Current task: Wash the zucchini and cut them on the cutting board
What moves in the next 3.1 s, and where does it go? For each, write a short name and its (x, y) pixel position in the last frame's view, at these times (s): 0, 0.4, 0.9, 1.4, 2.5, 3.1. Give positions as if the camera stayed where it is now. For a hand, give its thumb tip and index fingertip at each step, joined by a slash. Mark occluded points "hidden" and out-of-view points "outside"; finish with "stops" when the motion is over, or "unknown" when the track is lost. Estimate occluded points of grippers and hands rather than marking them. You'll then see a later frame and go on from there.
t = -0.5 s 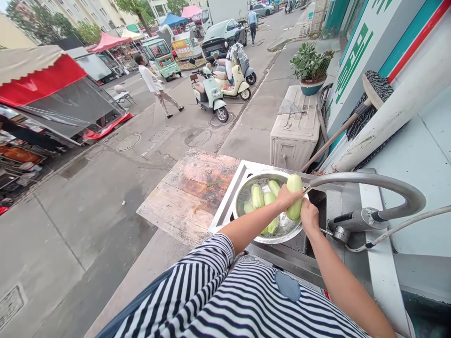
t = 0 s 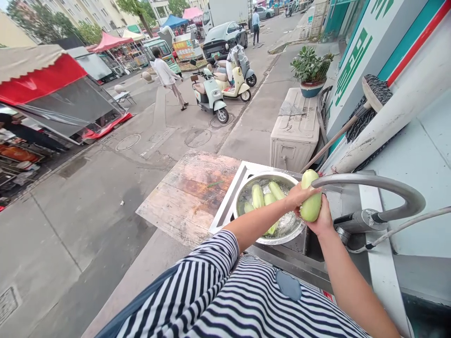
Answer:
large pale green zucchini: (311, 195) (298, 206) (286, 217) (287, 218) stops
right hand: (322, 192)/(304, 195) (305, 210)/(305, 202) (307, 221)/(307, 226) (314, 216)/(316, 211) (300, 212)/(307, 208) (302, 210)/(307, 203)

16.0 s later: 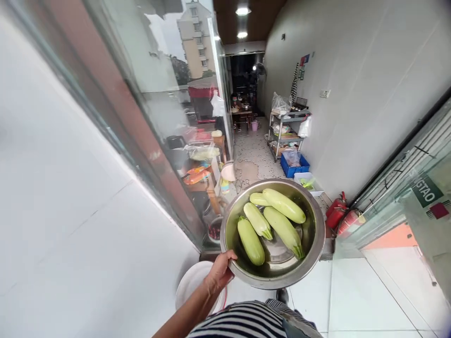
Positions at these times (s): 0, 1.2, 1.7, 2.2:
round stainless steel basin: (273, 233) (273, 134) (262, 119) (253, 112)
large pale green zucchini: (284, 206) (280, 129) (265, 116) (255, 110)
plump green zucchini: (251, 241) (267, 134) (261, 119) (251, 112)
short pale green zucchini: (258, 221) (270, 130) (260, 117) (251, 111)
long pale green zucchini: (284, 231) (278, 134) (266, 120) (256, 113)
slender pale green zucchini: (260, 199) (272, 126) (260, 114) (251, 108)
left hand: (235, 258)/(235, 252) (261, 138)/(259, 138) unknown

